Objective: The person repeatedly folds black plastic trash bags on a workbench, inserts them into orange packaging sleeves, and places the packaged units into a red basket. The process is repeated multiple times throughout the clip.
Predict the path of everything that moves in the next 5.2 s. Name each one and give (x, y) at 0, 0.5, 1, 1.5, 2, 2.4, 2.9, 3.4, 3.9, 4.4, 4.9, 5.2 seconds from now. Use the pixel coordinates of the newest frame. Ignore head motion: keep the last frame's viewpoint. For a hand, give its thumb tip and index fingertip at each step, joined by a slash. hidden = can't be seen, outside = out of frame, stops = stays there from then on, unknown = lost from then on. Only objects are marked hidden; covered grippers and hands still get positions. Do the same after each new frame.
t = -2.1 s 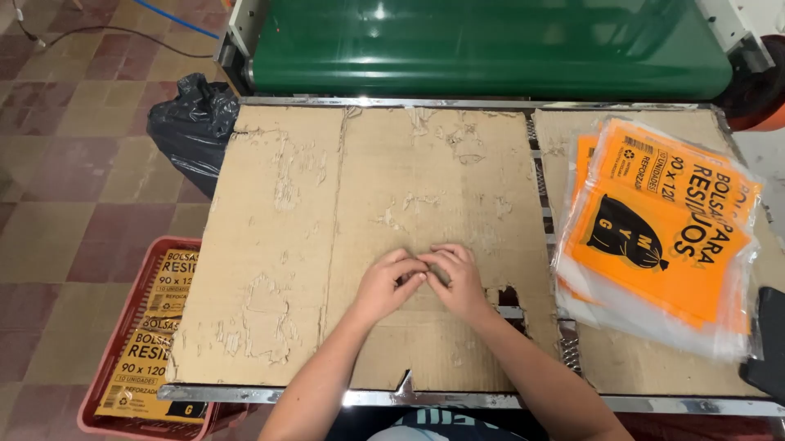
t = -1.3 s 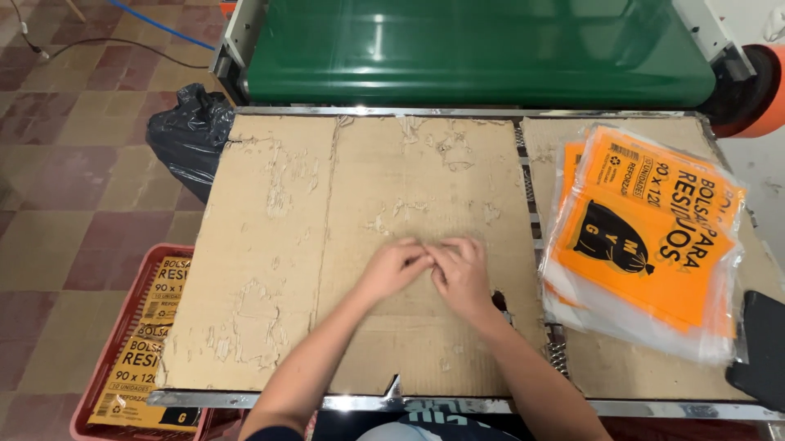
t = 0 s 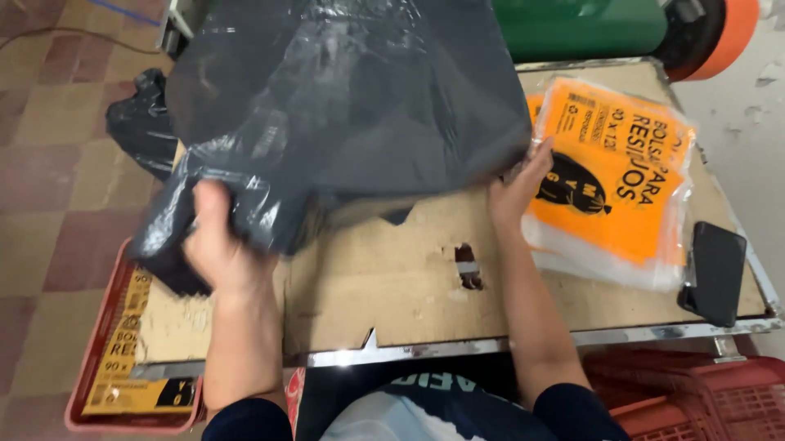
black plastic trash bags: (343, 116) (334, 246) (348, 138) (353, 164) (348, 210) (346, 214) (357, 204) (360, 238) (357, 247) (334, 189) (332, 235) (325, 237)
left hand: (195, 171)/(217, 178) outside (216, 164)/(183, 129) (181, 284)/(176, 294) (342, 200)/(330, 166) (372, 171)/(362, 141) (273, 121)/(300, 123) (180, 158)/(178, 153) (266, 161)/(253, 139) (151, 123)/(137, 111) (173, 309)/(171, 298) (300, 233)/(288, 209)
right hand: (498, 160)/(549, 138) (578, 391)/(581, 384) (513, 152)/(525, 139) (528, 258)/(546, 234) (440, 181)/(444, 156) (463, 97)/(488, 81) (478, 94)/(484, 85) (523, 160)/(491, 158) (415, 161)/(425, 128) (489, 91)/(490, 89) (488, 275)/(480, 261) (355, 234)/(356, 201)

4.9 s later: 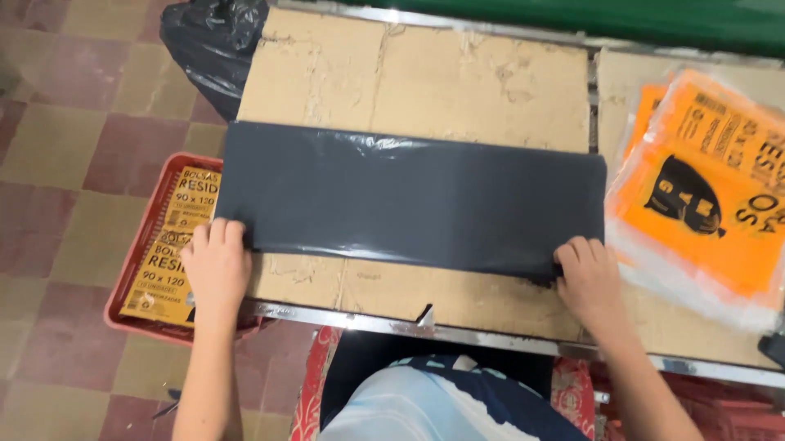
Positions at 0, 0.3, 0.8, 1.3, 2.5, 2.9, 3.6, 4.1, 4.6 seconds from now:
black plastic trash bags: (411, 200) (413, 204) (414, 201) (421, 206) (474, 225) (554, 263) (532, 277) (531, 258) (641, 288)
orange printed packaging sleeve: (705, 190) (705, 190) (705, 190) (705, 190) (705, 190) (705, 190) (731, 191) (722, 122) (474, 130)
left hand: (239, 244)/(239, 233) (387, 194)/(379, 166) (351, 180)/(318, 138) (297, 261)/(300, 248) (477, 161)/(458, 140) (638, 230)/(626, 217) (688, 213)/(683, 210) (674, 95)/(654, 95) (405, 190)/(406, 189)
right hand: (564, 275)/(563, 260) (447, 208)/(456, 172) (494, 181)/(531, 150) (367, 278)/(370, 231) (546, 282)/(570, 255) (612, 263)/(630, 251) (583, 311)/(565, 301) (591, 304)/(586, 295) (672, 358)/(690, 347)

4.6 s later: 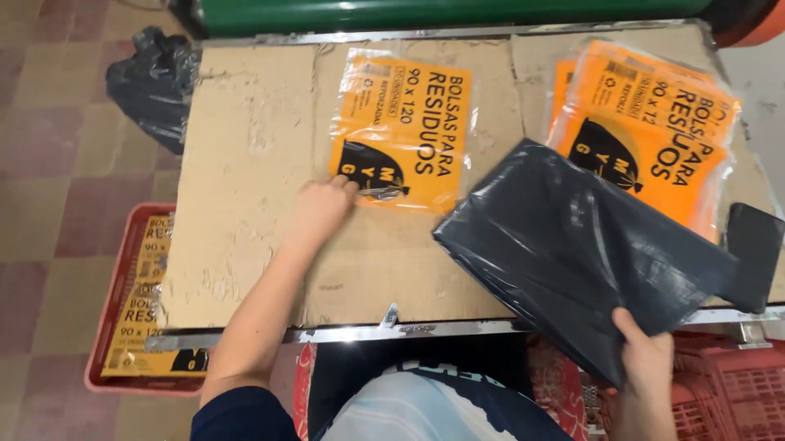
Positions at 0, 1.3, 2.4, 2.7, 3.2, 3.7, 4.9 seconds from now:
black plastic trash bags: (583, 251) (524, 279) (403, 293) (416, 335) (391, 255) hidden hidden
orange printed packaging sleeve: (402, 132) (420, 132) (380, 165) (404, 224) (381, 155) (365, 165) (97, 407)
left hand: (346, 199)/(346, 198) (380, 215)/(382, 204) (330, 279)/(323, 282) (339, 347)/(331, 351) (320, 247)/(321, 256) (335, 281)/(317, 273) (45, 405)/(47, 410)
right hand: (620, 311)/(637, 298) (573, 326)/(581, 316) (463, 233)/(468, 247) (487, 318)/(499, 331) (452, 219)/(453, 227) (416, 192)/(446, 181) (266, 248)/(263, 244)

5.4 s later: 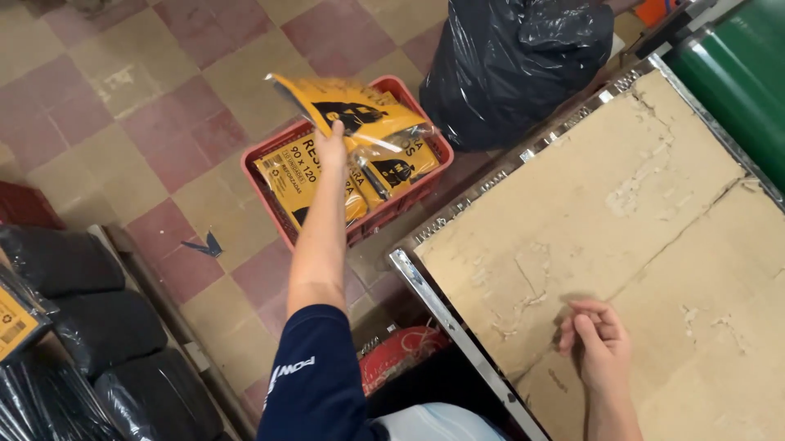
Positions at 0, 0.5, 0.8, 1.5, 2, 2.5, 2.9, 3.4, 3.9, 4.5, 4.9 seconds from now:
orange printed packaging sleeve: (350, 113) (378, 135) (378, 135) (373, 131) (369, 133) (374, 135) (381, 135) stops
left hand: (340, 125)/(333, 119) (360, 237)/(363, 239) (365, 211)/(368, 215) (383, 180)/(374, 186) (378, 181)/(383, 180) (389, 181)/(389, 177) (348, 190)/(335, 188) (346, 237)/(348, 232) (485, 307)/(490, 297) outside outside
right hand: (578, 315)/(573, 308) (575, 314)/(571, 307) (537, 291)/(533, 289) (389, 188)/(396, 177) (384, 183)/(393, 175) (384, 183)/(394, 177) (387, 187)/(397, 179) (395, 182)/(412, 193) (591, 274)/(596, 265) (775, 420)/(772, 410) outside

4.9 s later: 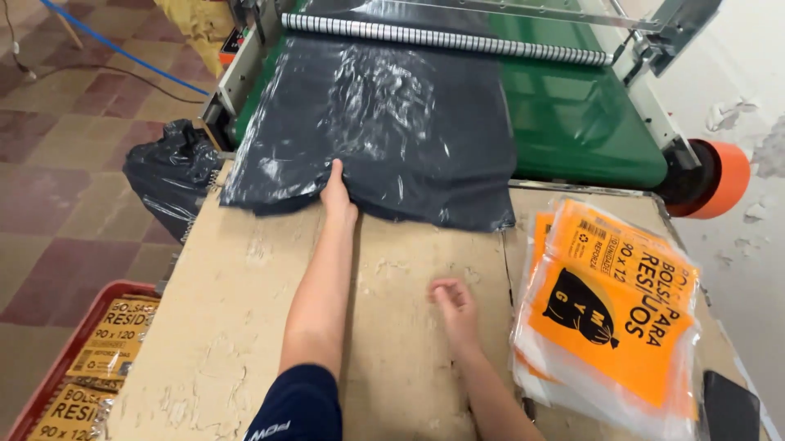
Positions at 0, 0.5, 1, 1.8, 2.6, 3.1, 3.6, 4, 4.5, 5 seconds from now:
black plastic trash bags: (374, 129) (364, 223) (372, 362) (366, 231) (371, 251) (370, 254) (374, 265) (365, 313) (366, 302) (361, 292)
left hand: (340, 154)/(337, 170) (211, 317)/(197, 307) outside (198, 329)/(172, 338) (200, 324)/(197, 333) (194, 318)/(187, 328) (175, 321)/(173, 323) (149, 431)/(117, 410) (354, 269)/(352, 240) (357, 249)/(350, 220)
right hand: (439, 288)/(434, 284) (509, 294)/(576, 268) outside (512, 327)/(535, 308) (534, 368)/(544, 364) (542, 361)/(546, 369) (543, 354)/(558, 338) outside/(566, 432) (368, 309)/(371, 274) (475, 186)/(514, 180)

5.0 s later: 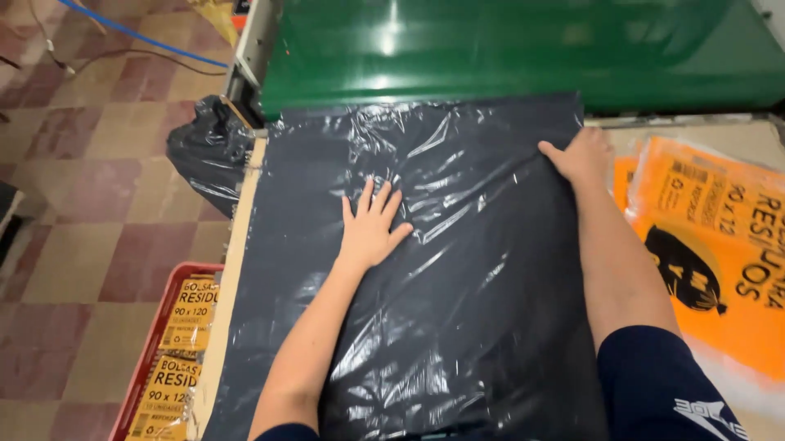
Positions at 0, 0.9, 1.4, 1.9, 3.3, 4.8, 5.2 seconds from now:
black plastic trash bags: (417, 269) (429, 286) (430, 311) (430, 315) (415, 312) (437, 355) (493, 318)
left hand: (410, 227)/(399, 195) (375, 222)/(365, 189) (254, 239)/(251, 228) (411, 225)/(409, 193) (270, 376)/(270, 351) (362, 286)/(390, 329) (385, 316)/(381, 321)
right hand: (540, 140)/(588, 126) (578, 171)/(602, 146) (608, 248)/(581, 238) (396, 224)/(406, 190) (532, 382)/(550, 324) (450, 424)/(429, 438) (500, 406)/(493, 383)

